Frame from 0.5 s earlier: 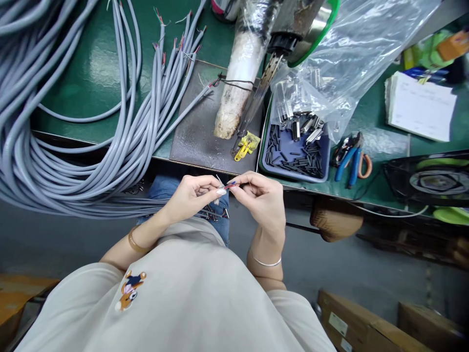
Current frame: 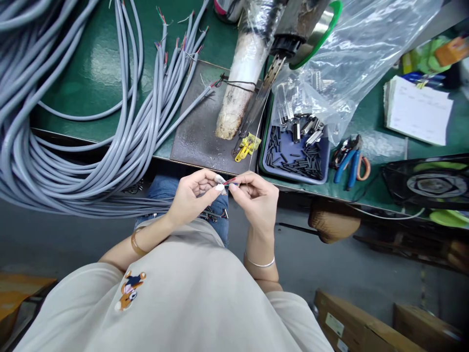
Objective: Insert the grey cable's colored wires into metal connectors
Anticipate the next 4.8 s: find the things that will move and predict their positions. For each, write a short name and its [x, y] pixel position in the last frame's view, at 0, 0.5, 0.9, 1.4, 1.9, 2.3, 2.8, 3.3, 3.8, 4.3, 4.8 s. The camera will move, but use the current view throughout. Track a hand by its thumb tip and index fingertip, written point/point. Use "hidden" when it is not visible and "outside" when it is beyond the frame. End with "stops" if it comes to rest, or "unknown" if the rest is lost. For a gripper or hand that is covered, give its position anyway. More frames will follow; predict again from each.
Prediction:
left hand: [230, 186]/[222, 184] [232, 185]/[222, 185] [225, 187]/[226, 186] [229, 194]/[226, 193] [229, 187]/[223, 189] [229, 185]/[221, 189] [227, 180]/[218, 184] [225, 179]/[215, 183] [224, 179]/[213, 184] [225, 180]/[217, 184] [226, 181]/[218, 187]

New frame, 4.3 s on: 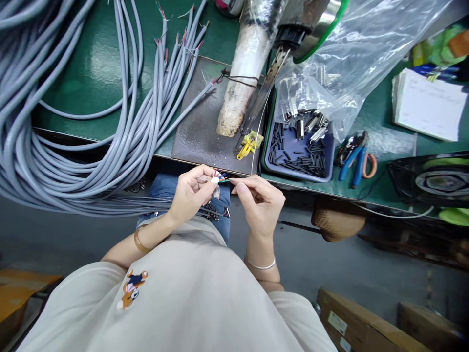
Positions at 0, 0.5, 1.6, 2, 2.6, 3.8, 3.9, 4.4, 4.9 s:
grey cable with colored wires: [215, 180] [216, 181] [217, 183] [219, 184] [218, 185] [239, 262] [235, 240] [201, 176] [221, 175]
thin solder wire: [256, 147] [256, 146] [256, 148] [255, 147] [255, 147] [309, 147] [315, 133] [299, 104] [285, 135]
metal connector: hidden hidden hidden hidden hidden hidden hidden [308, 117] [279, 172]
left hand: [226, 178]/[219, 182] [228, 179]/[219, 186] [229, 181]/[218, 187] [228, 185]/[222, 187] [224, 186]/[220, 191] [241, 253]/[252, 269] [240, 236]/[236, 244] [208, 177]/[200, 179] [229, 177]/[219, 180]
right hand: [235, 182]/[227, 180] [235, 181]/[229, 181] [227, 188]/[224, 190] [229, 182]/[226, 186] [227, 182]/[225, 185] [298, 179]/[299, 187] [315, 160]/[314, 165] [299, 130]/[301, 132] [289, 170]/[294, 177]

